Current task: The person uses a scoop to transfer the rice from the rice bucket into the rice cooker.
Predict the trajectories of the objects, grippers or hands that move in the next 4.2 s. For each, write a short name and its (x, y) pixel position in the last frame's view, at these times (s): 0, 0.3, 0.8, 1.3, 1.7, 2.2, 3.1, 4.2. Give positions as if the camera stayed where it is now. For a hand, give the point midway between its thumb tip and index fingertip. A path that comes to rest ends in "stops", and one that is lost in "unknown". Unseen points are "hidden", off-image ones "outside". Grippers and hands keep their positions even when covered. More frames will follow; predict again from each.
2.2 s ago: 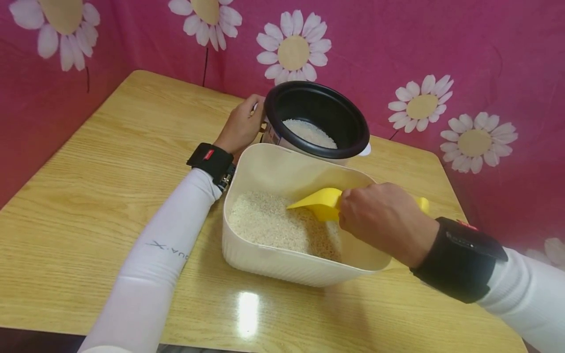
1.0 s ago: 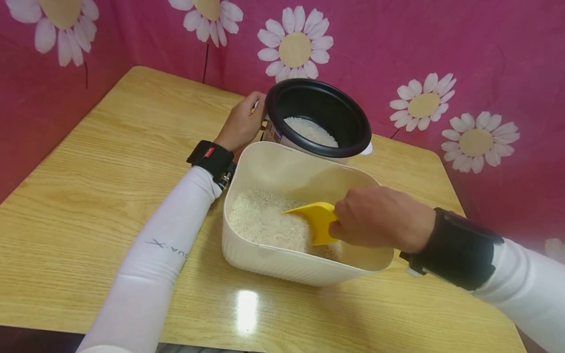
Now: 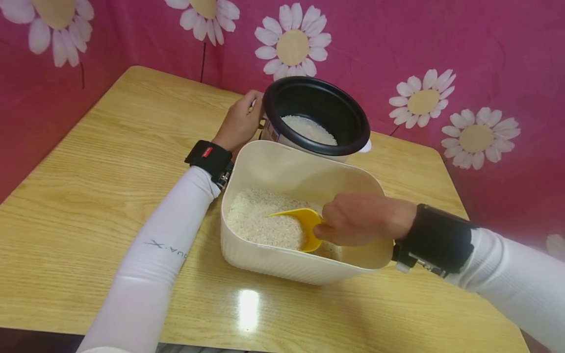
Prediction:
yellow plastic scoop: (306, 227) (306, 227) (302, 228) (297, 227) (296, 226) (298, 224) (314, 210) (334, 187)
right hand: (325, 233) (325, 233) (320, 235) (312, 235) (308, 232) (309, 230) (328, 219) (351, 199)

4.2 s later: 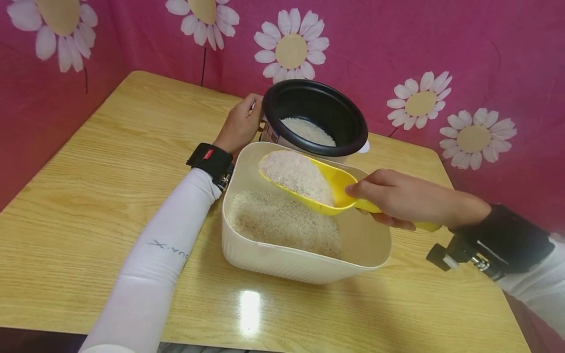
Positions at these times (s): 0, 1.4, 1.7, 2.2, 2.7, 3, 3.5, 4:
yellow plastic scoop: (332, 187) (353, 130) (352, 119) (349, 115) (353, 111) (356, 108) (360, 103) (363, 97)
right hand: (349, 199) (372, 148) (368, 139) (362, 134) (365, 132) (368, 132) (371, 129) (376, 125)

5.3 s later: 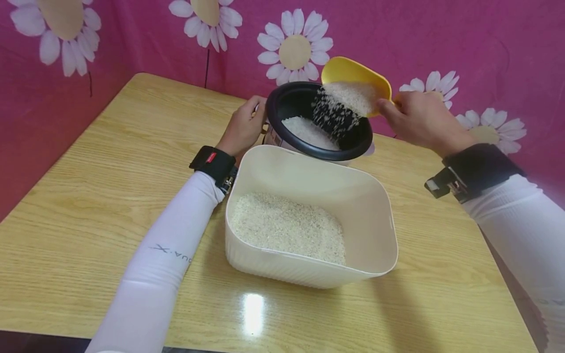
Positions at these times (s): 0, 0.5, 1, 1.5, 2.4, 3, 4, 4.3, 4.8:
yellow plastic scoop: (369, 92) (368, 91) (368, 96) (364, 98) (360, 107) (352, 128) (339, 177) (336, 188) (332, 193)
right hand: (384, 116) (388, 115) (390, 117) (388, 117) (383, 130) (379, 150) (366, 192) (362, 202) (358, 207)

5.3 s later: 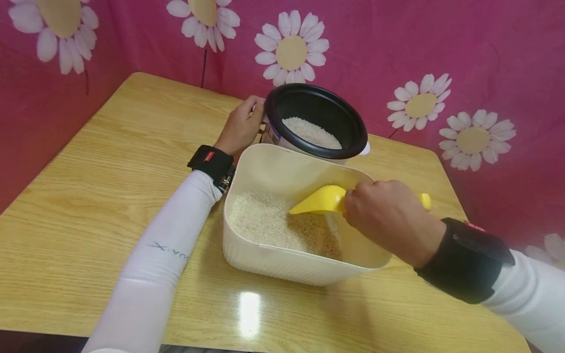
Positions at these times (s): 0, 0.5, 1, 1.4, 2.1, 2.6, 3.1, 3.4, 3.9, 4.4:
yellow plastic scoop: (330, 200) (334, 208) (335, 221) (332, 229) (323, 232) (316, 230) (308, 229) (303, 228) stops
right hand: (366, 216) (362, 225) (358, 236) (356, 237) (343, 233) (336, 227) (327, 224) (320, 224) (319, 220) (318, 219)

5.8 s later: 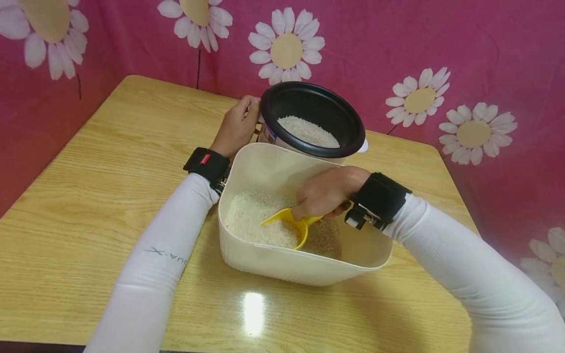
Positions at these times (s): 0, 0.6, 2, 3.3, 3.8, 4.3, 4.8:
yellow plastic scoop: (293, 227) (285, 222) (287, 222) (306, 200) (325, 193) (341, 189) (359, 161)
right hand: (311, 218) (306, 215) (307, 214) (324, 198) (346, 195) (361, 195) (378, 168)

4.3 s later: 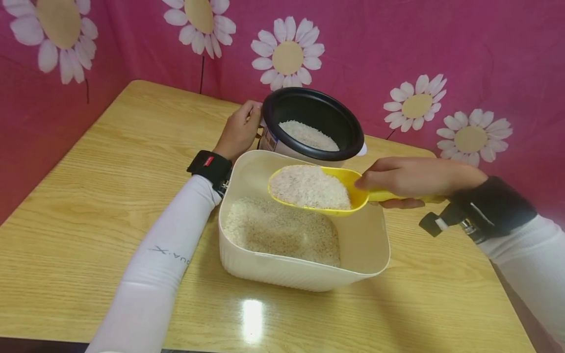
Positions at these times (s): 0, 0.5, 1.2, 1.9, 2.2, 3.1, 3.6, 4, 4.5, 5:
yellow plastic scoop: (340, 190) (358, 164) (357, 131) (346, 112) (345, 109) (350, 104) (353, 103) (356, 100) stops
right hand: (359, 196) (376, 171) (373, 143) (361, 131) (360, 130) (360, 127) (363, 122) (367, 116) (370, 115) (373, 117)

